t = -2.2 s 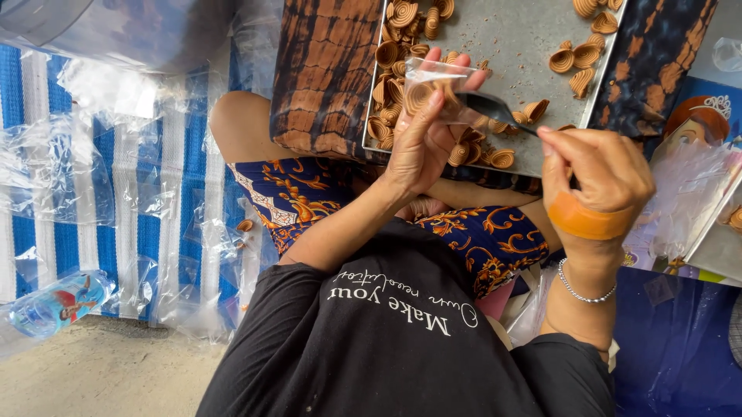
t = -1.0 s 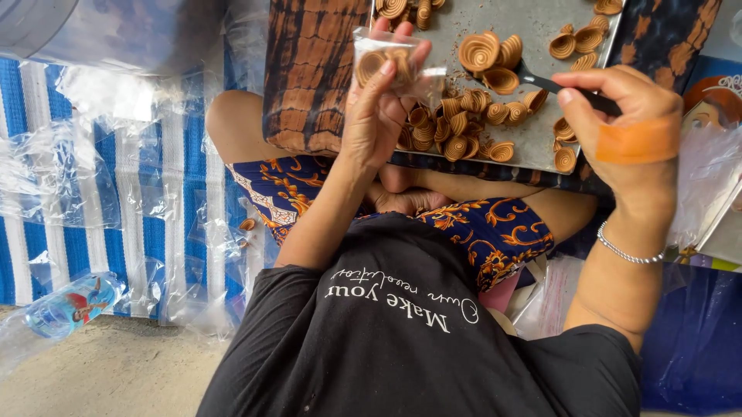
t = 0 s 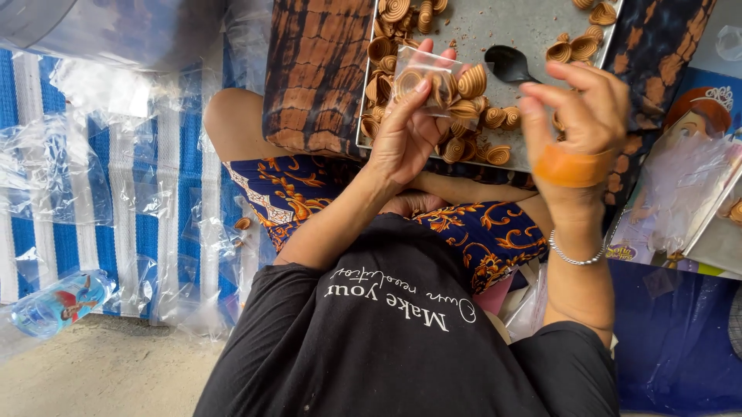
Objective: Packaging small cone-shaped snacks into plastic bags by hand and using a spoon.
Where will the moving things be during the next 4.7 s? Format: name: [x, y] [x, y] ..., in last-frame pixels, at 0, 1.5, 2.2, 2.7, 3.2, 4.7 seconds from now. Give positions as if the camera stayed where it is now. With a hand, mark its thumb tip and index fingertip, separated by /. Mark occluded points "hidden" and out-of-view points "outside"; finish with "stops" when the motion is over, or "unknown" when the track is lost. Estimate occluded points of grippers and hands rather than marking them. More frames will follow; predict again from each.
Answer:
small clear plastic bag: [425, 82] [452, 85] [457, 92] [540, 115] [741, 168] [738, 172]
spoonful of ridged cone snacks: [458, 85] [457, 95] [452, 104] [534, 115] [741, 169] [738, 172]
left hand: [429, 85]/[430, 43] [446, 93]/[457, 46] [452, 97]/[467, 52] [440, 92]/[455, 46] [263, 66]/[260, 13] [209, 113]/[205, 91]
right hand: [529, 94]/[528, 85] [483, 73]/[489, 73] [526, 93]/[489, 83] [580, 121]/[582, 125] outside [592, 158]/[590, 147]

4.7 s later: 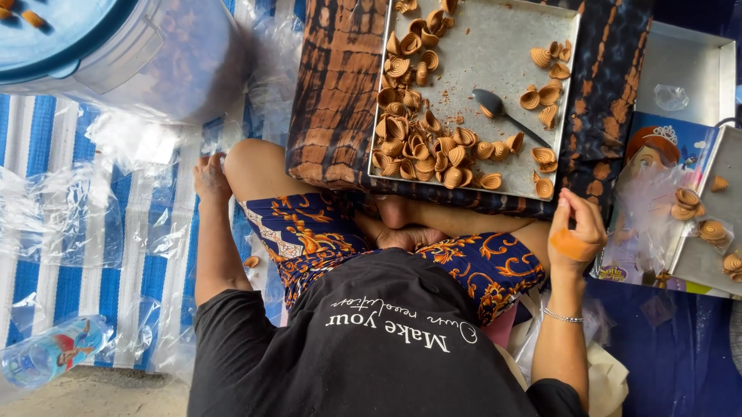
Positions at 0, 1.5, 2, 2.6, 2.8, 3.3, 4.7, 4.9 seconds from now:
small clear plastic bag: hidden [380, 133] [418, 131] [424, 155] [441, 161] [442, 165] [438, 138] [431, 146]
left hand: [228, 173]/[226, 154] [290, 120]/[247, 77] [397, 156]/[400, 155] [435, 175]/[439, 172] [438, 179]/[439, 176] [422, 165]/[439, 171] [438, 174]/[443, 169] [437, 176]/[440, 170]
right hand: [569, 200]/[566, 190] [397, 156]/[395, 149] [434, 151]/[469, 125] [443, 165]/[442, 161] [455, 154]/[451, 153] [450, 165]/[453, 172] [440, 164]/[443, 159] [442, 161]/[444, 159]

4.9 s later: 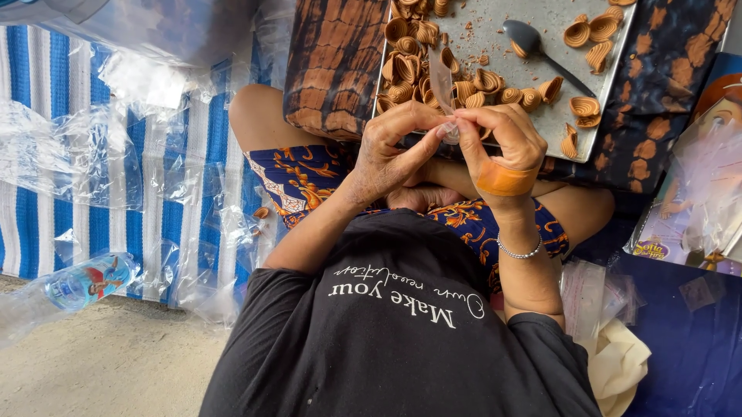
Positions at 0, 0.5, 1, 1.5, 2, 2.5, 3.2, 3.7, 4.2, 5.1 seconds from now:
black plastic spoon: [546, 57] [546, 57] [546, 57] [546, 57] [546, 57] [546, 57] [547, 29] [468, 73] [576, 53] [477, 31]
small clear plastic bag: [444, 95] [442, 93] [447, 78] [425, 70] [438, 99] [413, 75] [349, 20] [345, 9] [367, 20] [406, 14]
left hand: [448, 132]/[453, 124] [435, 106]/[461, 70] [433, 98]/[426, 49] [441, 111]/[447, 67] [425, 119]/[443, 44] [379, 29]/[416, 7] outside outside outside outside
right hand: [457, 113]/[459, 111] [457, 113]/[450, 114] [445, 110]/[442, 99] [494, 103]/[446, 67] [479, 117]/[433, 108] [526, 133]/[515, 97] [559, 40]/[556, 27] [482, 87]/[466, 75] [587, 64]/[582, 52] [490, 39]/[483, 26]

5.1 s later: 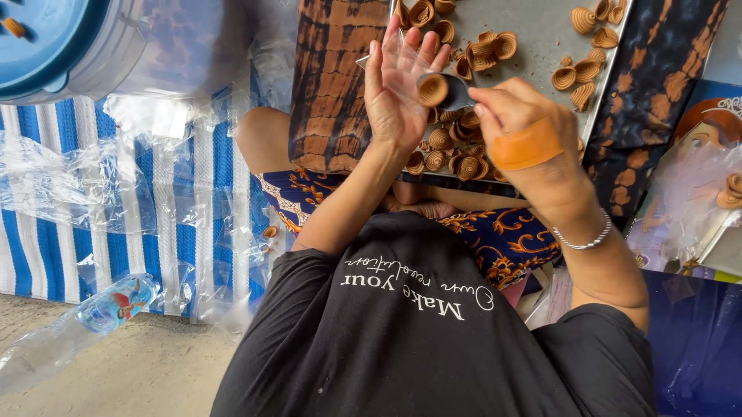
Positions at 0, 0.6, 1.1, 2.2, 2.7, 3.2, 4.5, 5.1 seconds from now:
black plastic spoon: [466, 96] [566, 39] [473, 90] [522, 66] [526, 69] [549, 91] [558, 45] [546, 100]
small clear plastic bag: [400, 70] [384, 61] [389, 63] [457, 64] [445, 62] [409, 49] [454, 69] [471, 76]
ridged brown cone snack: hidden hidden hidden hidden hidden hidden [472, 45] [503, 69]
left hand: [371, 45]/[397, 16] [342, 33]/[369, 4] [352, 34]/[379, 5] [445, 78]/[443, 21] [437, 74]/[446, 26] [399, 54]/[398, 30] [427, 66]/[443, 30] [457, 79]/[465, 38]
right hand: [478, 104]/[472, 91] [581, 54]/[573, 33] [481, 96]/[471, 83] [545, 73]/[524, 54] [590, 83]/[544, 78] [568, 97]/[553, 85] [582, 71]/[569, 44] [546, 76]/[557, 58]

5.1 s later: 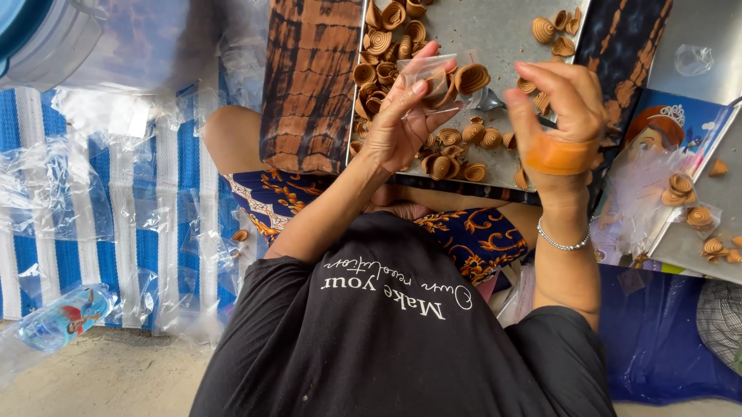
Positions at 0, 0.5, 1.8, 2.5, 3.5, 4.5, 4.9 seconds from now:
small clear plastic bag: [441, 83] [448, 98] [446, 107] [455, 114] stops
ridged brown cone snack: [471, 78] [498, 80] [481, 90] [482, 96] [474, 100] [469, 106] [476, 116]
left hand: [428, 86]/[435, 47] [449, 111]/[443, 51] [447, 114]/[457, 91] [443, 113]/[457, 74] [460, 133]/[468, 87] [446, 129]/[468, 91] [446, 132]/[463, 82]
right hand: [510, 85]/[520, 69] [512, 73]/[515, 80] [493, 107]/[496, 101] [487, 121]/[487, 115] [488, 100]/[492, 99] [486, 120]/[489, 113] [496, 112]/[495, 108]

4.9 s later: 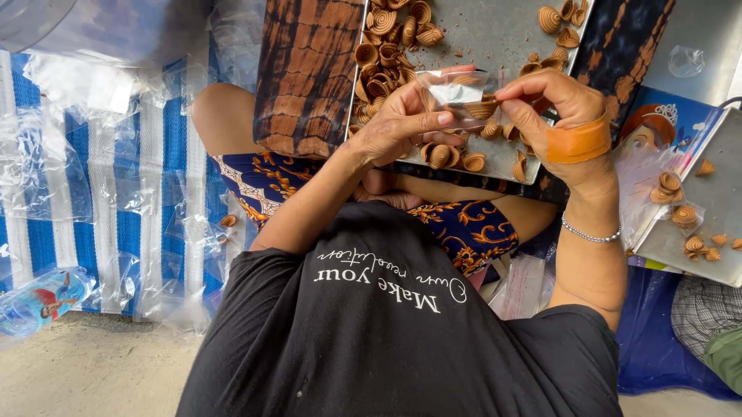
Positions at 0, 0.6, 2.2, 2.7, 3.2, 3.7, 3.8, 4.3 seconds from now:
small clear plastic bag: [459, 98] [462, 97] hidden hidden [688, 247] hidden hidden hidden
small clear plastic bag: hidden hidden hidden hidden hidden [424, 145] [423, 160] [418, 180]
ridged brown cone snack: [481, 105] [466, 96] hidden hidden hidden hidden hidden hidden
left hand: [451, 120]/[470, 70] [448, 108]/[467, 71] [258, 41]/outside outside outside [407, 151]/[395, 134] [420, 165]/[407, 146] [424, 167]/[416, 151]
right hand: [502, 102]/[501, 98] [524, 94]/[510, 95] unknown

